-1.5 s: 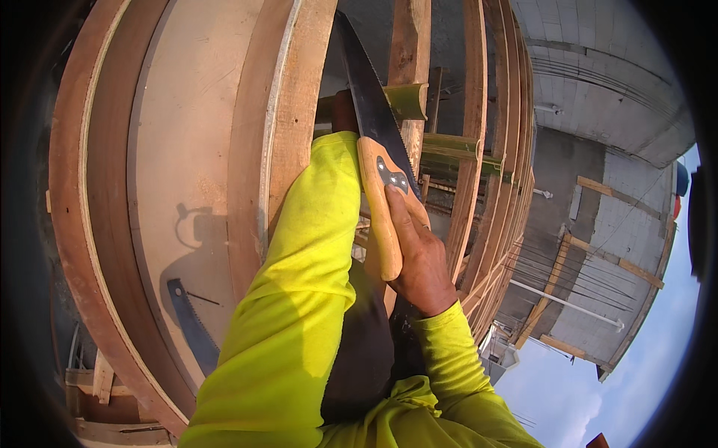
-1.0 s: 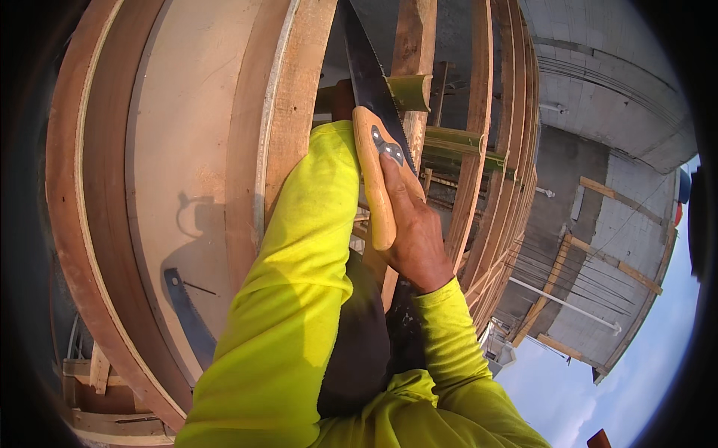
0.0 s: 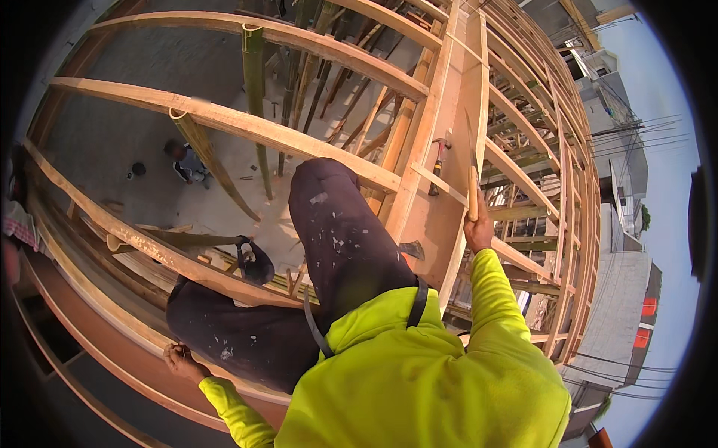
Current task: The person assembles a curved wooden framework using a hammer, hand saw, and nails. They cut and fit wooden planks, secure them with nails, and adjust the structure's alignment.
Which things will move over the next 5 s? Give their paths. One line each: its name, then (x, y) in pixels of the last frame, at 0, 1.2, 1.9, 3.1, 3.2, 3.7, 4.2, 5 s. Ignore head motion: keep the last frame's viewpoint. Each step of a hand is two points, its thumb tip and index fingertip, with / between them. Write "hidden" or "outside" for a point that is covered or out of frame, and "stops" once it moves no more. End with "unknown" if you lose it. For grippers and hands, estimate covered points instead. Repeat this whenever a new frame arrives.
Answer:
hand saw with wooden handle: (472, 168) (436, 131) (446, 146) hidden hidden hidden hidden hidden
red claw hammer with black grip: (438, 165) (438, 165) (450, 163) (256, 70) (212, 88) (131, 195) (166, 233) (202, 223)
left hand: (171, 347)/(170, 343) (207, 385)/(199, 384) (258, 399)/(246, 399) (393, 371)/(391, 368) (393, 353)/(391, 352) (367, 344)/(368, 350) (404, 366)/(404, 366) (377, 434)/(377, 431)
right hand: (472, 214)/(482, 187) (430, 158)/(431, 152) (446, 161)/(446, 164) (232, 51)/(237, 54) (185, 75)/(191, 77) (133, 173)/(139, 163) (168, 199)/(172, 187) (221, 210)/(223, 202)

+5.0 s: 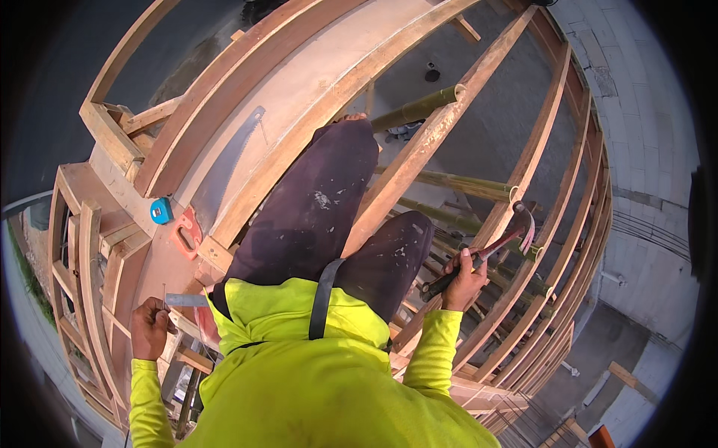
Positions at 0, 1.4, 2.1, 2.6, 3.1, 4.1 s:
red claw hammer with black grip: (485, 253) (439, 51) (427, 39) (443, 61) (426, 37) (441, 55)
metal nail: (165, 293) (410, 52) (410, 53) (417, 58) (415, 58) (410, 58)
left hand: (163, 313)/(167, 314) (442, 94)/(444, 95) (445, 95)/(445, 93) (448, 99)/(447, 99) (447, 103)/(446, 98) (444, 109)/(415, 95)
right hand: (467, 250)/(470, 251) (465, 75)/(455, 56) (457, 64)/(441, 42) (471, 83)/(456, 66) (454, 64)/(441, 40) (468, 79)/(457, 55)

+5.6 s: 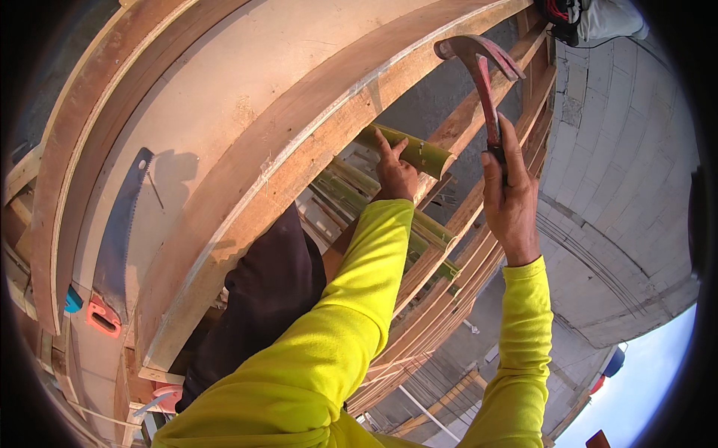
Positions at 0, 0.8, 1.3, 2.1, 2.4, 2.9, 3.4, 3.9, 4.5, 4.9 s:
red claw hammer with black grip: (494, 129) (536, 124) (467, 174) (504, 163) (461, 171) (497, 139) (540, 181) (452, 172) (482, 205) (403, 369)
left hand: (400, 161)/(372, 128) (399, 159)/(367, 127) (409, 169)/(373, 138) (399, 165)/(365, 132) (408, 156)/(374, 120) (402, 166)/(372, 129) (407, 176)/(376, 141) (409, 161)/(374, 126) (403, 161)/(379, 126) (400, 156)/(399, 124)
right hand: (489, 158)/(499, 118) (494, 154)/(517, 117) (470, 192)/(475, 162) (490, 193)/(511, 162) (468, 201)/(474, 176) (489, 179)/(502, 147) (484, 194)/(507, 164) (463, 198)/(465, 176) (473, 225)/(488, 202) (391, 373)/(388, 370)

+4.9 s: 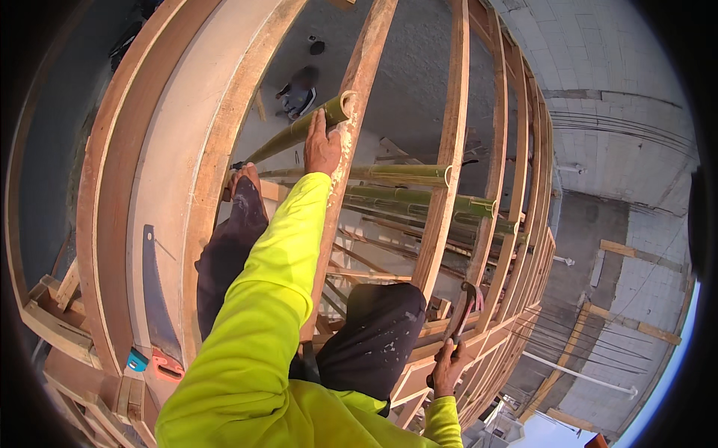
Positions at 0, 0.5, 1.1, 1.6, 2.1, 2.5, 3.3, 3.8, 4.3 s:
hand saw with wooden handle: hidden (424, 366) (424, 366) (424, 366) (409, 363) (419, 366) (507, 318) (380, 185) (360, 185)
red claw hammer with black grip: (457, 330) (388, 401) (346, 385) (331, 392) (331, 392) (331, 392) hidden hidden hidden
left hand: (332, 131)/(319, 109) (310, 180)/(286, 157) (305, 221)/(295, 185) (279, 229)/(270, 191) (263, 214)/(256, 178) (275, 223)/(268, 190) (314, 121)/(304, 120) (228, 126)/(205, 98) (225, 122)/(200, 96)
right hand: (450, 339)/(448, 338) (379, 400)/(376, 398) (333, 388)/(338, 388) (411, 384)/(411, 381) (388, 354)/(398, 354) (401, 361)/(409, 361) (482, 387)/(482, 378) (395, 254)/(390, 244) (374, 258)/(372, 252)

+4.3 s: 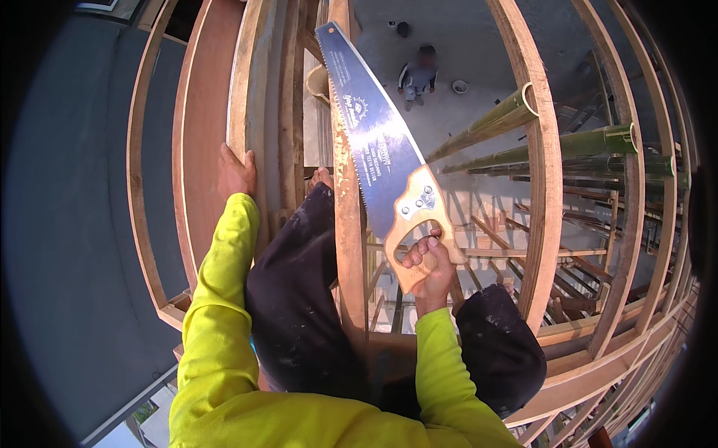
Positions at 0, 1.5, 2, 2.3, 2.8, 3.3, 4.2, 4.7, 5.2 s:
hand saw with wooden handle: (385, 157) (375, 121) (373, 124) (370, 114) (386, 154) (378, 115) (400, 167) (378, 119) (389, 135)
left hand: (249, 155)/(222, 147) (307, 64)/(300, 72) (298, 62)/(293, 70) (302, 64)/(295, 71) (303, 61)/(296, 68) (300, 64)/(293, 70) (297, 58)/(289, 64) (302, 60)/(293, 67) (298, 63)/(287, 69)
right hand: (433, 243)/(434, 235) (397, 176)/(398, 172) (387, 183)/(388, 179) (383, 165)/(384, 163) (409, 226)/(410, 217) (387, 164)/(388, 163) (421, 229)/(419, 221) (384, 163)/(379, 162) (399, 193)/(397, 191)

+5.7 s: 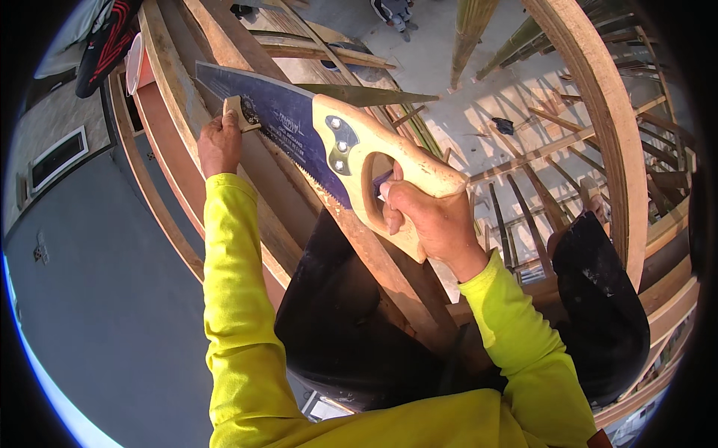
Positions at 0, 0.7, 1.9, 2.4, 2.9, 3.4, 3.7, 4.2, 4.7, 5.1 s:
hand saw with wooden handle: (311, 134) (303, 126) (309, 138) (305, 156) (648, 168) hidden hidden hidden hidden hidden
short bamboo end piece: (238, 114) (238, 114) (230, 123) (234, 170) (389, 240) hidden hidden hidden hidden hidden
left hand: (231, 105)/(229, 114) (238, 105)/(241, 114) (231, 112)/(238, 126) (241, 159)/(250, 166) (365, 204)/(338, 169) (313, 280)/(290, 277) (346, 292)/(302, 288) (339, 285)/(306, 280) stops
right hand: (388, 185)/(386, 183) (375, 174)/(370, 162) (397, 188)/(388, 154) (413, 257)/(412, 232) (597, 415)/(623, 389) unknown

